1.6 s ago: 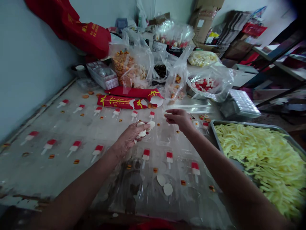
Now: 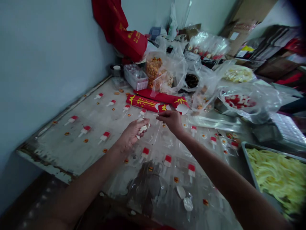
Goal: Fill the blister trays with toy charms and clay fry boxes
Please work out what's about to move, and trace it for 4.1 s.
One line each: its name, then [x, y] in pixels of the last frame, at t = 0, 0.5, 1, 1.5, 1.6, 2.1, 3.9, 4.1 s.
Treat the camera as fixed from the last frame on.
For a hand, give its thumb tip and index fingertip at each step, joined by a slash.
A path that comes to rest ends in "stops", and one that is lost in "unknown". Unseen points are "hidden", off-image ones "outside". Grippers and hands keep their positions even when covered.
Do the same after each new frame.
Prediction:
handful of white fried-egg charms: [142, 129] [129, 121] [116, 120] [121, 121] [120, 120] [102, 112] [56, 115] [55, 117]
left hand: [151, 121]/[149, 123] [134, 118]/[134, 114] [120, 115]/[124, 115] [125, 115]/[125, 115] [126, 115]/[125, 115] [104, 105]/[103, 106] [60, 108]/[63, 109] [60, 111]/[61, 113]
right hand: [155, 118]/[156, 117] [142, 116]/[141, 115] [139, 110]/[136, 110] [126, 111]/[125, 110] [122, 112]/[124, 112] [119, 106]/[117, 108] [89, 92]/[90, 89] [86, 91]/[89, 91]

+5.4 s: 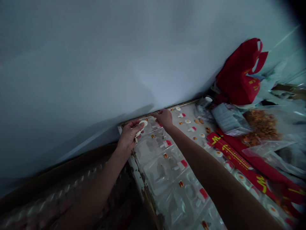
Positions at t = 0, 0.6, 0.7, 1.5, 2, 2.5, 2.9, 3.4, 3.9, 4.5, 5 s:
handful of white fried-egg charms: [141, 127] [144, 132] [147, 132] [152, 135] [175, 153] [184, 169] [210, 177] [226, 196] outside outside outside
left hand: [146, 123]/[142, 122] [147, 128]/[148, 123] [150, 129]/[149, 123] [156, 131]/[150, 129] [185, 153]/[174, 148] [187, 170]/[185, 157] [219, 182]/[208, 170] [235, 200]/[222, 186] outside/[260, 227] outside outside
right hand: [152, 114]/[156, 119] [164, 131]/[167, 130] [163, 132]/[166, 132] [184, 149]/[187, 148] [183, 149]/[182, 152] [195, 178]/[200, 176] [223, 195]/[217, 187] [234, 227]/[224, 225] outside outside outside

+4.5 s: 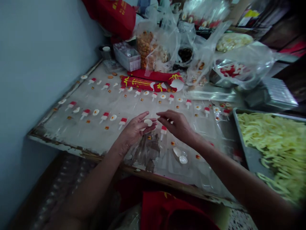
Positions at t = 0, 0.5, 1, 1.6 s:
handful of white fried-egg charms: [148, 123] [154, 126] [181, 120] [208, 138]
left hand: [151, 124]/[151, 112] [159, 111]/[163, 113] [185, 92]/[193, 102] [180, 156]/[185, 163]
right hand: [159, 120]/[155, 117] [182, 133]/[179, 136] [182, 122]/[183, 121] [206, 137]/[209, 136]

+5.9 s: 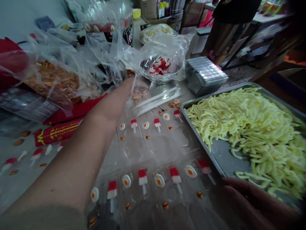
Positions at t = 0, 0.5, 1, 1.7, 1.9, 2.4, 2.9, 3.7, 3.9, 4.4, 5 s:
handful of orange multicoloured food charms: hidden hidden [117, 83] [121, 160] [135, 175] [119, 151] [132, 156] [148, 145] [146, 149] [88, 164] [90, 157]

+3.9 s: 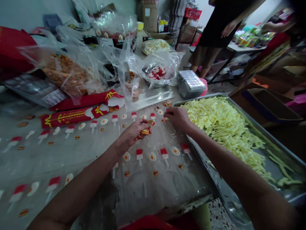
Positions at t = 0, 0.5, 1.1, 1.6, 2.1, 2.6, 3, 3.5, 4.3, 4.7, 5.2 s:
handful of orange multicoloured food charms: [144, 131] [97, 139] [99, 135] [103, 145] [65, 150] [68, 145] [91, 137] [102, 132] [50, 157] [50, 158] [18, 169]
left hand: [153, 123]/[149, 124] [101, 129]/[101, 129] [97, 128]/[96, 125] [105, 136]/[104, 132] [62, 142]/[60, 139] [65, 141]/[68, 132] [92, 134]/[89, 127] [106, 131]/[103, 124] [51, 151]/[50, 147] [49, 150]/[48, 151] [25, 164]/[14, 163]
right hand: [163, 115]/[163, 117] [134, 121]/[137, 121] [113, 129]/[119, 128] [109, 138]/[105, 134] [114, 123]/[115, 121] [109, 130]/[104, 131] [100, 143]/[100, 142] [135, 114]/[134, 112] [85, 134]/[88, 132] [47, 151]/[58, 148] [58, 144]/[56, 147]

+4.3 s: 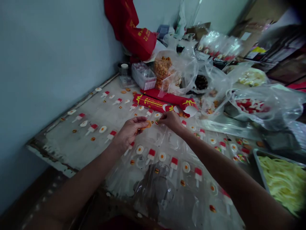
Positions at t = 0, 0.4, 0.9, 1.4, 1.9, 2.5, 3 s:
handful of orange multicoloured food charms: [144, 126] [142, 126] [126, 121] [106, 114] [105, 117] [116, 114] [119, 111]
left hand: [149, 123]/[146, 119] [145, 121]/[143, 120] [130, 121]/[126, 116] [104, 102]/[109, 104] [104, 109]/[109, 104] [117, 116]/[117, 114] [121, 113]/[121, 113]
right hand: [158, 121]/[160, 121] [146, 121]/[147, 122] [143, 118]/[139, 119] [128, 108]/[127, 109] [111, 119]/[110, 115] [117, 115]/[118, 115] [118, 114]/[120, 113]

